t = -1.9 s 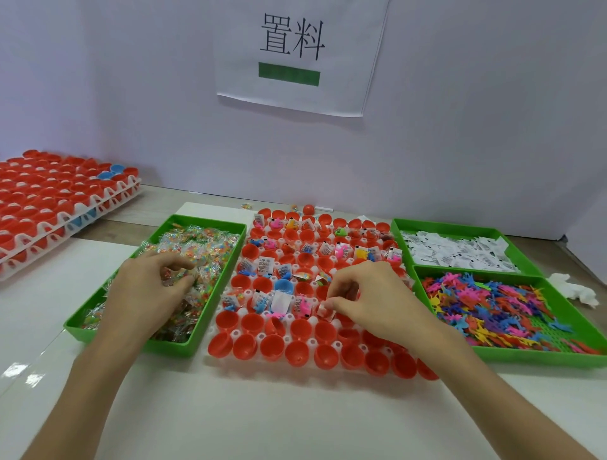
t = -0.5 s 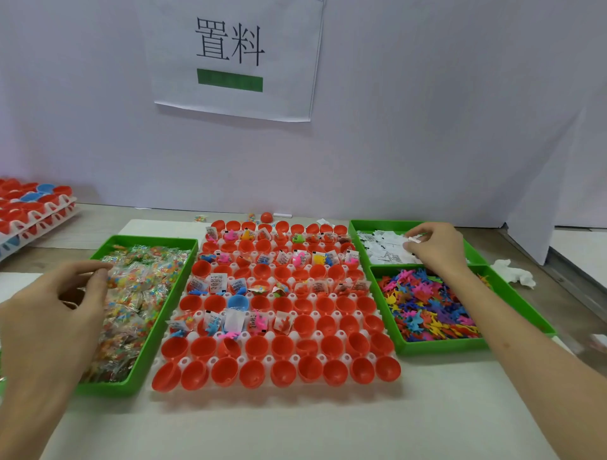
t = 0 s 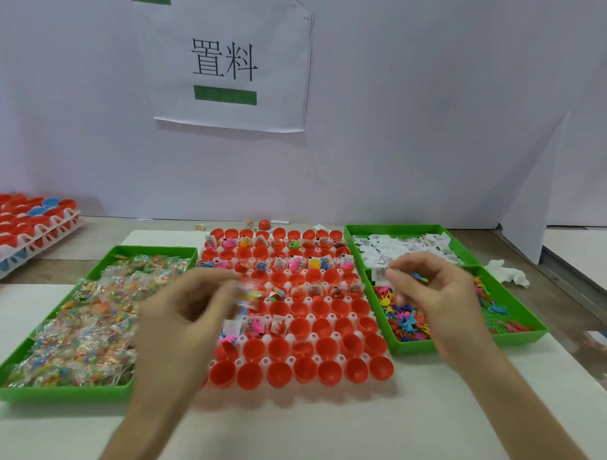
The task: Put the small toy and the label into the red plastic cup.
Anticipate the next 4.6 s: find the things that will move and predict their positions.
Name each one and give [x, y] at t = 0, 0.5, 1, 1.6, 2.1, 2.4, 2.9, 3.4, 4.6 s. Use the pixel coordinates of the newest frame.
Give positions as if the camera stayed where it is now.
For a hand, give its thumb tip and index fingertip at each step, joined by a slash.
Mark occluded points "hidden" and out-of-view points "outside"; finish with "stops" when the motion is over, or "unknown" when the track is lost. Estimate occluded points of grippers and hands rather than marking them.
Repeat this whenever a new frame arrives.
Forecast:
small white printed label: [381, 277] [338, 328] [334, 329] [343, 337] [335, 331] [328, 326] [336, 332] [337, 335] [299, 329]
clear candy packet: [247, 295] [331, 338] [334, 346] [337, 356] [334, 350] hidden hidden hidden hidden
small orange-red toy: hidden hidden hidden hidden [407, 295] [339, 335] [339, 325] [340, 328] [299, 333]
left hand: [236, 290]/[244, 284] [328, 317]/[335, 315] [331, 332]/[338, 317] [340, 338]/[346, 323] [330, 330]/[338, 320] [330, 329]/[336, 318] [330, 330]/[341, 318] [342, 338]/[342, 331] [147, 263]/[153, 262]
right hand: [383, 278]/[388, 270] [341, 329]/[351, 323] [402, 286]/[400, 285] [413, 321]/[417, 315] [412, 296]/[419, 289] [339, 341]/[348, 325] [341, 326]/[348, 319] [341, 333]/[346, 323] [292, 319]/[294, 322]

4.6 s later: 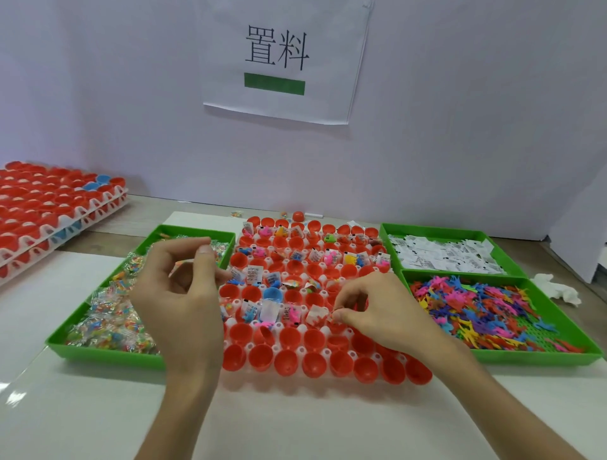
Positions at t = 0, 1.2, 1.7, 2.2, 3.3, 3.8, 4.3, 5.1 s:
small white printed label: hidden hidden hidden [449, 263] [439, 291] [443, 291] [436, 294] [413, 310]
clear candy packet: hidden hidden hidden hidden [150, 260] hidden hidden [394, 313]
left hand: [203, 242]/[210, 241] [217, 254]/[226, 248] [192, 279]/[191, 278] [184, 278]/[181, 274] [166, 237]/[171, 228] [162, 247]/[137, 237] [197, 241]/[191, 235] [397, 323]/[405, 297]
right hand: [328, 312]/[330, 315] [423, 243]/[415, 244] [437, 259]/[440, 255] [447, 260]/[445, 261] [435, 293]/[445, 287] [439, 291]/[448, 290] [431, 294]/[441, 290] [418, 318]/[421, 307]

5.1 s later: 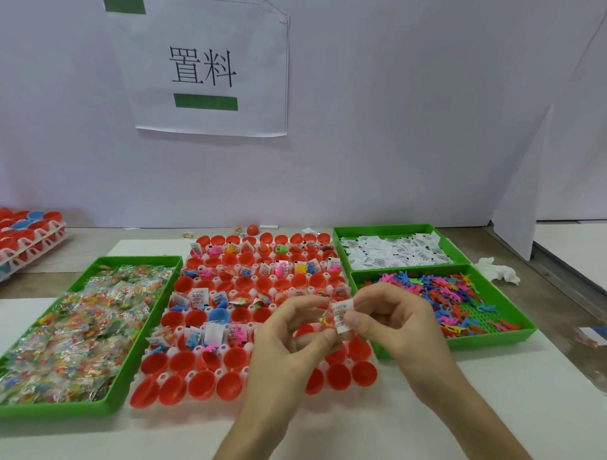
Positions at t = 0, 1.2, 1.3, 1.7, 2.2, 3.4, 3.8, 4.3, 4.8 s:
small white printed label: [342, 315] [333, 327] [333, 326] [337, 326] [338, 329] [333, 320] [336, 326] [308, 294] [307, 308]
small yellow toy: hidden hidden hidden hidden hidden [337, 324] [342, 325] [312, 300] [307, 330]
left hand: [333, 329]/[334, 303] [325, 328]/[340, 311] [324, 326]/[340, 308] [330, 326]/[341, 306] [329, 328]/[342, 311] [337, 329]/[339, 299] [335, 335]/[335, 289] [283, 302]/[273, 259] [118, 297]/[125, 291]
right hand: [347, 322]/[349, 311] [400, 323]/[398, 316] [406, 321]/[400, 314] [422, 299]/[413, 294] [421, 315]/[406, 310] [338, 324]/[343, 315] [341, 332]/[334, 320] [310, 294]/[310, 292] [299, 319]/[300, 323]

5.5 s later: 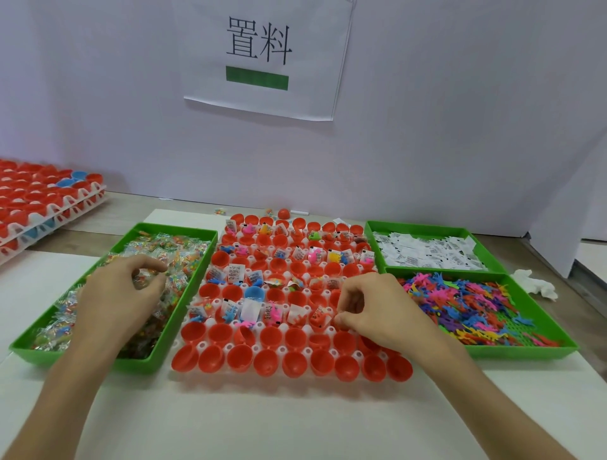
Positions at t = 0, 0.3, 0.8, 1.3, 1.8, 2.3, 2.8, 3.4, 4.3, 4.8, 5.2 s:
small white printed label: hidden hidden hidden hidden [426, 248] [364, 323] [362, 327] [371, 345] [350, 326] [358, 327] [349, 327]
left hand: [163, 274]/[168, 268] [163, 274]/[168, 268] [163, 283]/[164, 269] [137, 258]/[137, 247] [225, 259]/[227, 249] [356, 327]/[366, 298] [372, 339]/[377, 310] [357, 349]/[397, 328] [352, 335]/[374, 308] [364, 343]/[383, 293] [349, 343]/[346, 257]
right hand: [331, 318]/[336, 314] [332, 305]/[343, 302] [427, 255]/[420, 248] [412, 253]/[419, 257] [422, 246]/[423, 253] [371, 329]/[379, 330] [403, 297]/[408, 307] [433, 316]/[433, 314] [369, 325]/[367, 311] [369, 322]/[375, 316] [354, 331]/[354, 319]

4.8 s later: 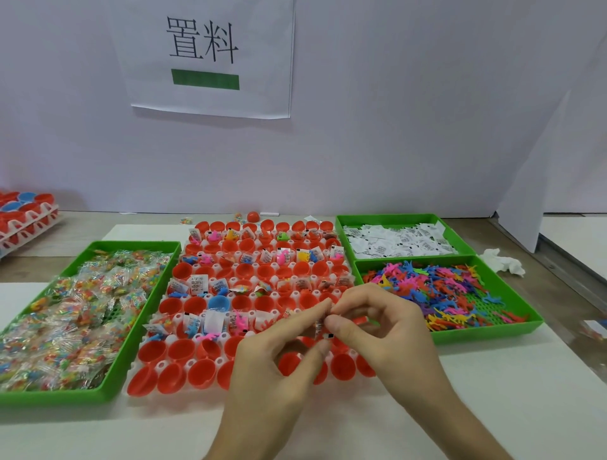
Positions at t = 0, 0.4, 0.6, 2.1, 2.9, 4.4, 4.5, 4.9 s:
small white printed label: [321, 327] [313, 328] [311, 324] [329, 316] stops
small white printed label: hidden hidden hidden hidden hidden [389, 239] [385, 255] [324, 304]
clear candy packet: hidden hidden hidden hidden hidden [108, 278] [121, 270] [299, 301]
left hand: [326, 343]/[335, 291] [313, 345]/[296, 257] [313, 338]/[288, 254] [256, 307]/[272, 295] [173, 269]/[188, 263] [114, 280]/[111, 273] [126, 271]/[118, 259] [292, 305]/[294, 287]
right hand: [327, 322]/[332, 315] [316, 332]/[313, 320] [321, 326]/[324, 324] [324, 317]/[328, 314] [376, 253]/[370, 255] [390, 244]/[387, 234] [379, 261]/[385, 253] [320, 329]/[330, 315]

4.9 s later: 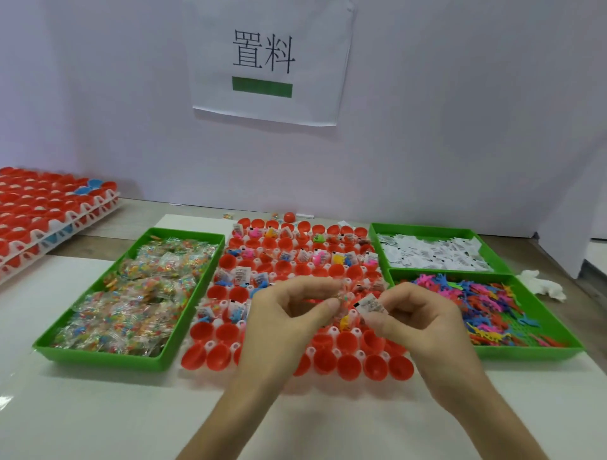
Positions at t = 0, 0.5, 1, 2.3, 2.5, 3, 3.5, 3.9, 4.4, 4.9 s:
small white printed label: [369, 305] [353, 332] [355, 347] [339, 318] [335, 324] [336, 317] [374, 315] [399, 313] [383, 324] [386, 322]
clear candy packet: [343, 300] [354, 333] hidden hidden hidden hidden hidden hidden hidden hidden
small blue toy: hidden hidden hidden [332, 328] [334, 322] [336, 319] [339, 317] [399, 311] [384, 325] [384, 328]
left hand: [336, 303]/[341, 286] [358, 337]/[369, 325] [362, 342]/[374, 332] [343, 322]/[350, 302] [337, 318]/[351, 298] [343, 322]/[357, 297] [344, 328]/[351, 317] [301, 294]/[313, 290] [299, 296]/[311, 294] [295, 292]/[306, 293]
right hand: [365, 327]/[374, 316] [345, 345]/[359, 317] [448, 316]/[448, 299] [346, 325]/[357, 320] [349, 320]/[359, 317] [350, 317]/[349, 301] [355, 317]/[355, 306] [411, 308]/[407, 308] [392, 322]/[389, 322] [386, 317]/[387, 301]

